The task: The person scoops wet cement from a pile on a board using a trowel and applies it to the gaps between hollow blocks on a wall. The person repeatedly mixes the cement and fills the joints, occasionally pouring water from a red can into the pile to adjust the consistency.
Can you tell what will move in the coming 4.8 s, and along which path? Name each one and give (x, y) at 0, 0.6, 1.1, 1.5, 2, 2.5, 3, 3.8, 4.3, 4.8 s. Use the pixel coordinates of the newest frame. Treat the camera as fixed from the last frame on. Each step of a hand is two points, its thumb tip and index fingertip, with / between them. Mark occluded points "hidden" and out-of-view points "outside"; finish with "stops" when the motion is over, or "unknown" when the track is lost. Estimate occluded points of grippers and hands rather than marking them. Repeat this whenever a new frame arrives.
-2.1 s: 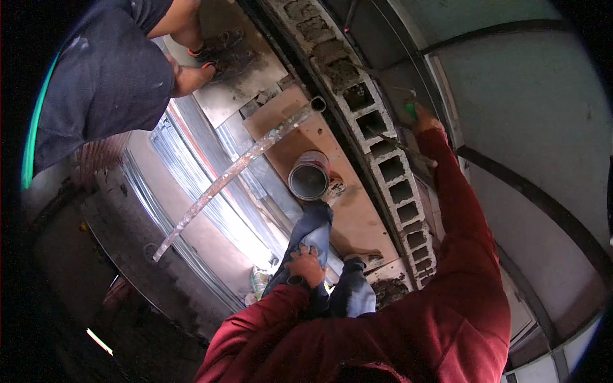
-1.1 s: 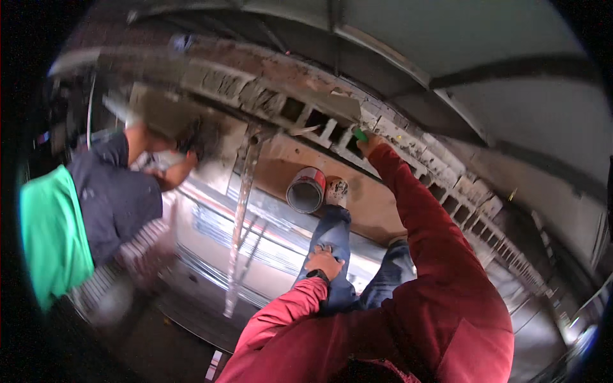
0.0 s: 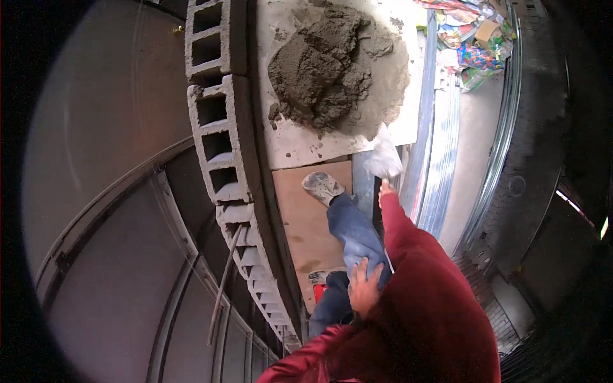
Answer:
green-handled masonry trowel: (384, 161) (368, 98) (384, 125) (392, 165) (342, 244) (279, 287) (271, 319) (274, 301) (265, 313) (269, 320)
left hand: (387, 280)/(380, 264) (390, 274)/(386, 258) (400, 279)/(387, 262) (381, 292)/(363, 276) (332, 327)/(329, 323) (338, 339)/(336, 332) (339, 346)/(339, 339) (337, 344)/(338, 338) (334, 345)/(335, 338) (332, 348)/(334, 341)
right hand: (384, 180)/(379, 184) (367, 99)/(366, 111) (386, 126)/(383, 138) (401, 174)/(403, 181) (356, 245)/(362, 245) (287, 284)/(283, 286) (275, 319)/(272, 312) (287, 301)/(283, 295) (268, 309)/(265, 305) (266, 318)/(263, 315)

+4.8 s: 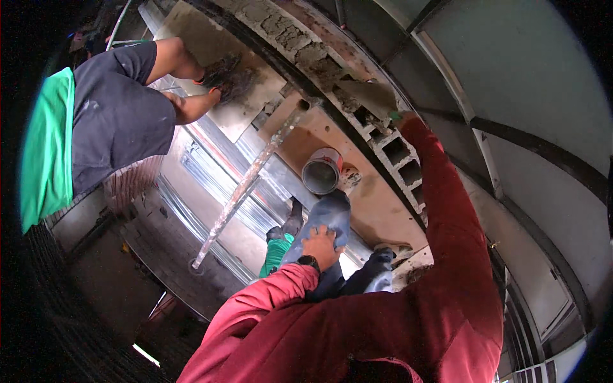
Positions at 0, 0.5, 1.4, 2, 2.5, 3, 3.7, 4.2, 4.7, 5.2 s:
green-handled masonry trowel: (375, 99) (388, 115) (361, 82) (385, 137) (384, 144) (368, 155) (410, 264) (364, 278) (396, 303) (377, 288)
left hand: (345, 251)/(334, 236) (343, 247)/(332, 233) (342, 247)/(332, 233) (336, 251)/(329, 237) (336, 251)/(332, 235) (339, 254)/(333, 239) (373, 287)/(381, 277) (374, 315)/(379, 309) (382, 317)/(386, 311) (379, 313)/(380, 306)
right hand: (392, 119)/(392, 112) (409, 134)/(410, 125) (381, 105)/(382, 99) (386, 166)/(394, 160) (374, 177)/(381, 172) (364, 181)/(363, 183) (392, 276)/(393, 274) (363, 270)/(357, 268) (390, 297)/(386, 298) (377, 281)/(373, 279)

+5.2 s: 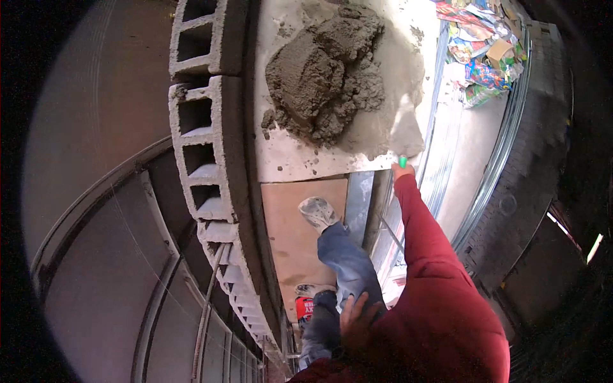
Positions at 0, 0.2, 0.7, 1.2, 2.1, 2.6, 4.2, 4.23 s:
green-handled masonry trowel: (406, 137) (364, 94) (369, 119) (373, 220) (270, 326) (250, 321) (248, 334) (250, 335)
left hand: (379, 319)/(375, 305) (373, 317)/(368, 306) (378, 318)/(373, 306) (369, 334)/(358, 317) (328, 363)/(319, 355) stops
right hand: (391, 162)/(395, 161) (354, 103)/(359, 106) (358, 133)/(365, 133) (373, 239)/(380, 236) (282, 330)/(279, 325) (259, 319)/(255, 315) (249, 334)/(246, 328) (250, 335)/(247, 329)

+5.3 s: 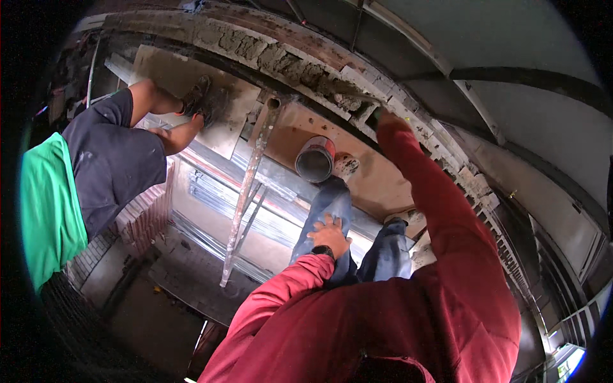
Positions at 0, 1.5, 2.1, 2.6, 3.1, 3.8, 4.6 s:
green-handled masonry trowel: (362, 99) (363, 120) (364, 122) (372, 92) (365, 82) (393, 113) (416, 201)
left hand: (349, 240)/(337, 221) (345, 239)/(333, 218) (345, 240)/(332, 219) (347, 238)/(335, 219) (351, 238)/(338, 219) (348, 243)/(336, 224) (370, 249)/(370, 228)
right hand: (380, 119)/(380, 117) (358, 152)/(359, 152) (371, 151)/(375, 150) (391, 107)/(389, 101) (387, 99)/(387, 94) (419, 145)/(417, 127) (408, 231)/(409, 230)

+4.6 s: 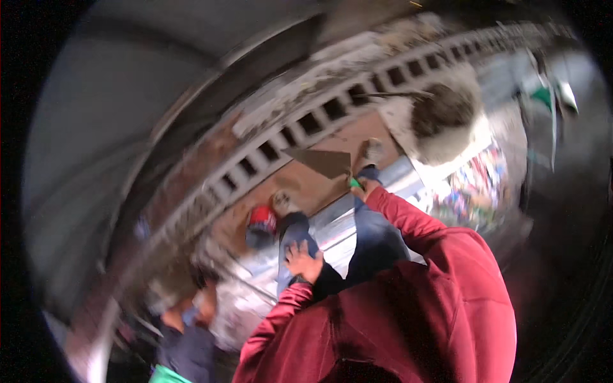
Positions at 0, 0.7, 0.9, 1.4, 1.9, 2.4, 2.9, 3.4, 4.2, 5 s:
green-handled masonry trowel: (329, 164) (403, 168) (419, 152) (432, 146) (435, 179) (366, 185) (243, 171) (282, 151) (235, 184) (219, 187)
left hand: (325, 252)/(308, 240) (403, 235)/(404, 223) (410, 222)/(410, 217) (418, 221)/(419, 215) (404, 234)/(398, 219) (314, 260)/(293, 246) (312, 261)/(291, 253) (306, 264)/(287, 256) stops
right hand: (354, 188)/(358, 183) (396, 179)/(389, 181) (407, 152)/(404, 155) (433, 146)/(425, 148) (437, 180)/(431, 188) (376, 193)/(380, 196) (258, 173)/(262, 163) (300, 178)/(302, 173) (262, 191)/(257, 180) (232, 184)/(231, 176)

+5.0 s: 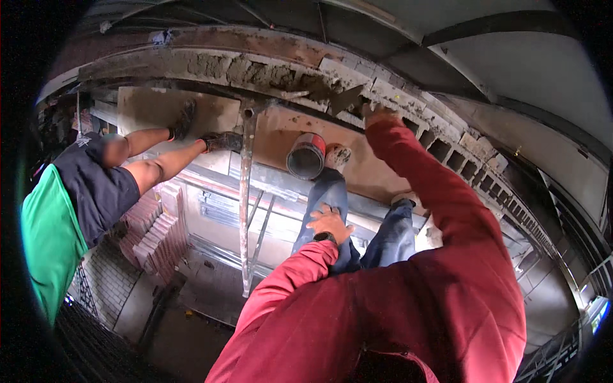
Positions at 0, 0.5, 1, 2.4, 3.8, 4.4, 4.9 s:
green-handled masonry trowel: (349, 100) (359, 103) (422, 203) (448, 209) (455, 253) (443, 239) (455, 234)
left hand: (352, 227)/(332, 207) (350, 228)/(331, 207) (372, 205)/(369, 180) (447, 221)/(451, 206) (452, 217)/(450, 209) (448, 218)/(445, 211) (455, 217)/(450, 209)
right hand: (369, 114)/(367, 107) (364, 133)/(369, 122) (407, 233)/(410, 226) (451, 209)/(449, 205) (446, 246)/(444, 249) (429, 240)/(429, 243) (451, 227)/(449, 229)

